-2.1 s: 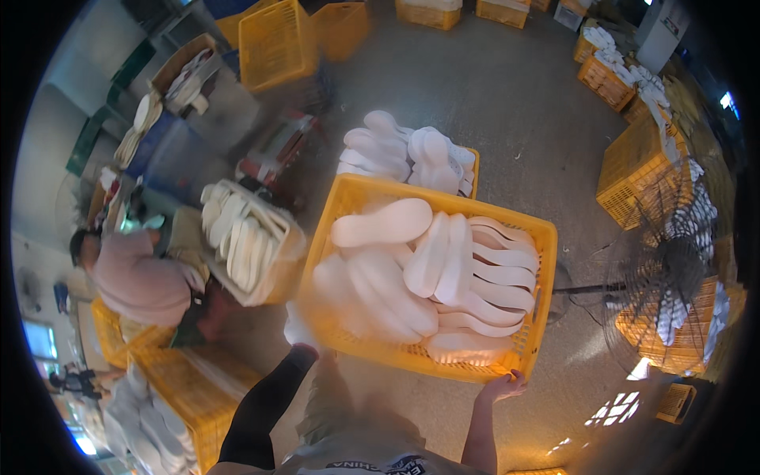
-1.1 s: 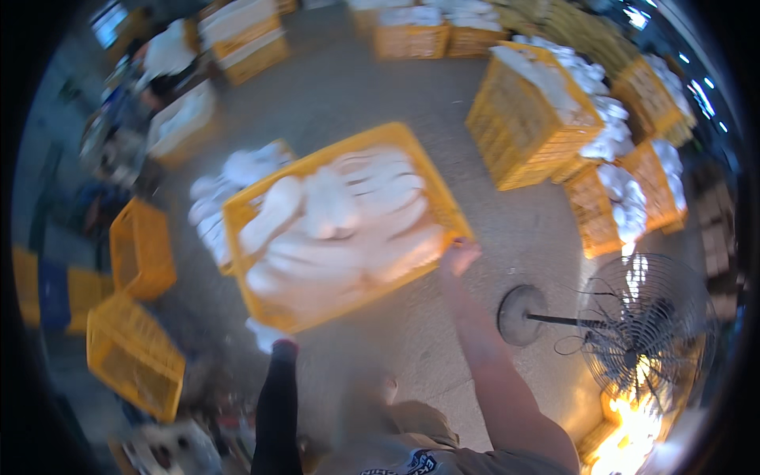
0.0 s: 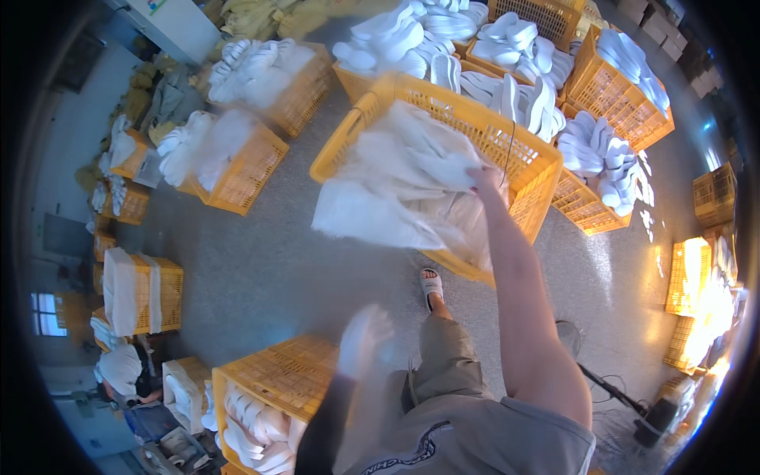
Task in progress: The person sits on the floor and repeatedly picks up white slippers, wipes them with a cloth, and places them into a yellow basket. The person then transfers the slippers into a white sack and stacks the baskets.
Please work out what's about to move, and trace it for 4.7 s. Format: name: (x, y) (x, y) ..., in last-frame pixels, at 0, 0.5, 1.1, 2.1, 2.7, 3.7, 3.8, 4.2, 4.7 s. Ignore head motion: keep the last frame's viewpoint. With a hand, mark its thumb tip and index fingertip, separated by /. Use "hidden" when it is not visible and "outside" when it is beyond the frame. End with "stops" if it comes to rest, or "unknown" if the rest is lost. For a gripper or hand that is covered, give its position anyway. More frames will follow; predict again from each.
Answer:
white woven sack: hidden (305, 87) (191, 259) hidden outside (239, 428) (234, 423) outside outside
white woven sack: hidden hidden hidden (104, 331) outside hidden hidden hidden hidden
white woven sack: hidden hidden hidden hidden hidden (445, 208) (445, 204) (389, 84) (121, 424)
left hand: (365, 319)/(374, 310) (257, 125)/(247, 118) (222, 281)/(214, 279) unknown
right hand: (465, 164)/(472, 163) (471, 172)/(473, 161) (339, 145)/(340, 134) unknown

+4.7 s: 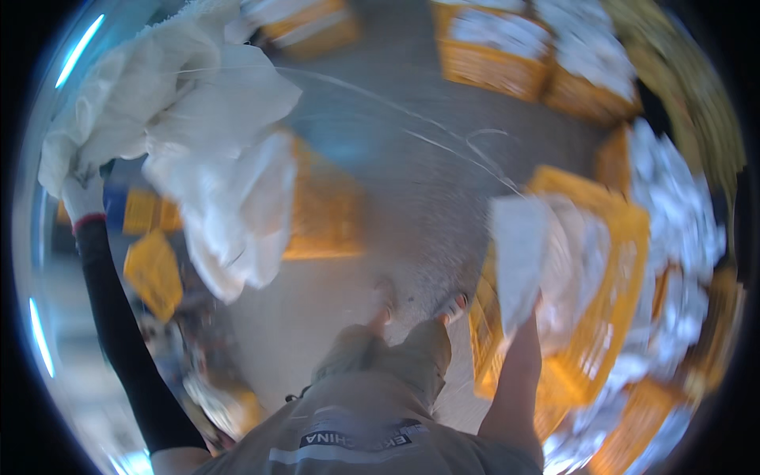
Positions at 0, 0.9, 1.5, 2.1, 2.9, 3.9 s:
white woven sack: (166, 95) (171, 366) (157, 341) (132, 296) (138, 302) (138, 286)
white woven sack: (520, 255) (65, 89) (147, 196) (144, 211) (158, 212) (158, 212)
yellow plastic basket: (154, 273) (154, 273) (154, 273) (154, 273) (163, 282) (136, 286)
left hand: (84, 176)/(79, 164) (162, 380)/(160, 377) (156, 362)/(155, 361) (134, 307)/(135, 306) (134, 279)/(137, 279) (146, 290)/(150, 298)

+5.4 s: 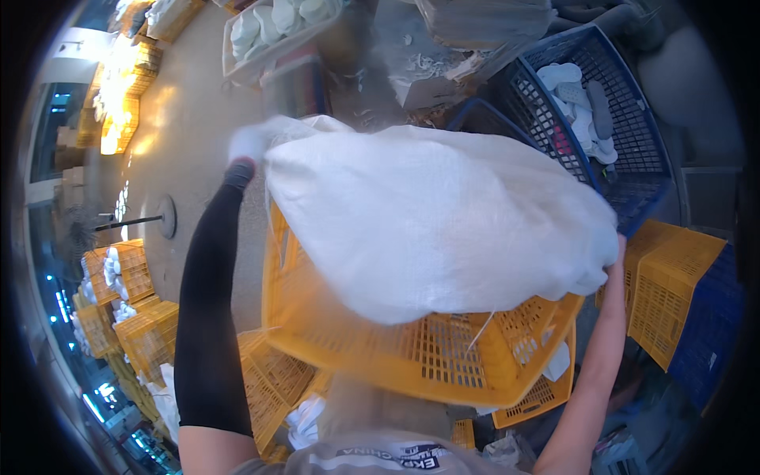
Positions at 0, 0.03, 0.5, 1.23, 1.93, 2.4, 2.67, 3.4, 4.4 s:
white woven sack: (433, 220) (433, 221) (427, 220) (431, 255) (421, 275) (438, 251) (405, 245) (215, 227) (215, 227)
white woven sack: (556, 359) (556, 359) (556, 359) (556, 359) (556, 359) (556, 359) (556, 359) (556, 359) (563, 397)
yellow plastic basket: (416, 321) (416, 321) (416, 321) (416, 321) (416, 321) (414, 269) (384, 268) (226, 232) (226, 232)
yellow plastic basket: (537, 382) (537, 382) (537, 382) (537, 382) (537, 382) (537, 382) (537, 382) (537, 382) (497, 378)
left hand: (263, 150)/(262, 151) (271, 152)/(267, 152) (300, 177)/(297, 152) (304, 350)/(305, 337) (352, 273)/(355, 248) (286, 282)/(264, 262) (252, 302)/(249, 296) (264, 397)/(266, 391) (451, 386)/(452, 349)
right hand: (603, 240)/(604, 240) (597, 246)/(599, 245) (583, 271)/(590, 252) (473, 424)/(477, 416) (493, 290)/(500, 277) (565, 312)/(580, 303) (510, 323)/(517, 311) (451, 340)/(458, 338) (490, 444)/(497, 441)

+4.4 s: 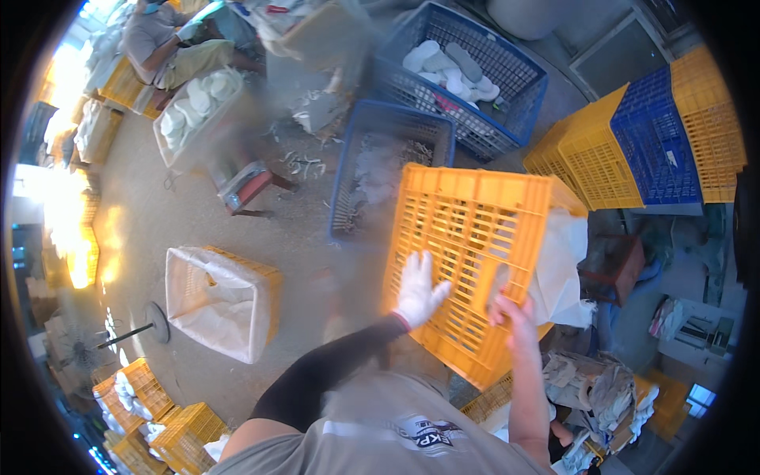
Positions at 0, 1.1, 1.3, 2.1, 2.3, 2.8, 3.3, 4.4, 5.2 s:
white woven sack: (560, 271) (349, 237) (311, 265) (329, 276) (372, 205) (337, 237) (304, 261) (390, 199) (382, 210)
yellow plastic basket: (481, 271) (369, 207) stops
left hand: (442, 284)/(423, 255) (304, 238)/(308, 233) (241, 316)/(240, 308) (201, 224)/(211, 219) (181, 244)/(194, 232) (176, 280)/(190, 272) (167, 310)/(181, 309) (239, 189)/(236, 196) (312, 334)/(309, 328)
right hand: (496, 293)/(501, 291) (339, 253)/(344, 251) (329, 226)/(331, 223) (399, 244)/(394, 240) (549, 232)/(549, 230) (450, 210)/(457, 195) (378, 204)/(379, 193) (492, 121)/(493, 124) (511, 277)/(510, 270)

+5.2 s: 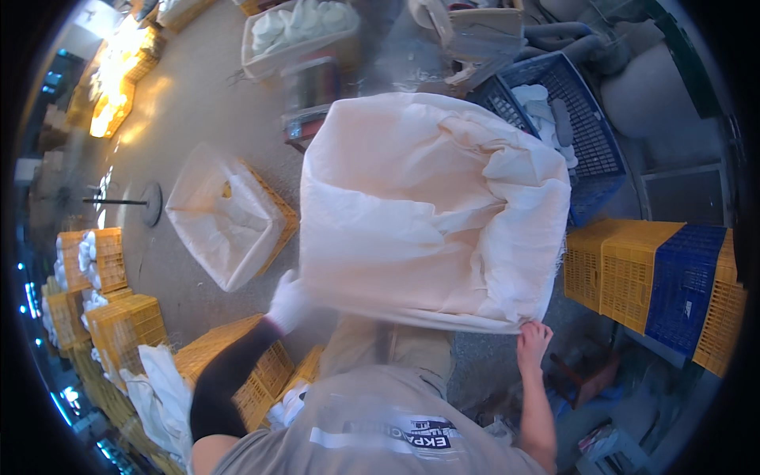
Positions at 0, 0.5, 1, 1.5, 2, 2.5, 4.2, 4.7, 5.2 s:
white woven sack: (430, 214) (428, 202) (422, 221) (403, 205) (216, 226) (163, 226) stops
yellow plastic basket: (430, 220) (430, 220) (430, 220) (408, 206) (218, 228) (174, 222) (195, 216) stops
left hand: (316, 301)/(316, 294) (406, 289)/(411, 267) (361, 239)/(360, 222) (323, 249)/(324, 247) (133, 248)/(133, 245) (181, 297)/(191, 296) (268, 346)/(268, 347) (313, 295)/(311, 295) (563, 319)/(559, 311)
right hand: (518, 337)/(521, 331) (500, 269)/(504, 255) (478, 221)/(484, 208) (538, 208)/(549, 194) (368, 196)/(377, 180) (229, 221)/(234, 220) (286, 283)/(294, 280) (487, 355)/(485, 358) (699, 364)/(699, 359)

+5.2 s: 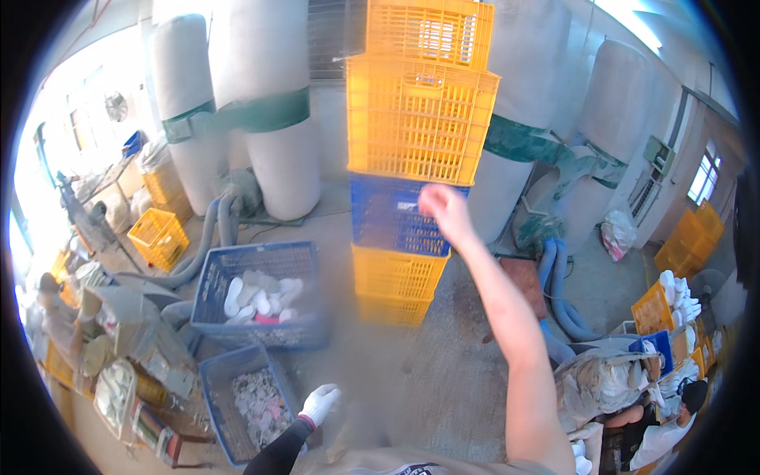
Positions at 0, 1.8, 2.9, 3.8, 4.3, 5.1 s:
yellow plastic basket: (427, 30) (118, 154) (197, 427) (225, 422) (225, 425) (228, 431)
yellow plastic basket: (420, 121) (420, 121) (420, 121) (404, 117) (399, 136) (440, 345)
left hand: (333, 393)/(333, 390) (243, 177)/(217, 166) (279, 428)/(255, 429) (298, 438)/(294, 441) (303, 442)/(298, 447) (298, 472)/(296, 465)
right hand: (427, 201)/(425, 199) (125, 251)/(132, 177) (304, 392)/(290, 390) (393, 82)/(394, 65) (414, 66)/(415, 53) (461, 430)/(461, 431)

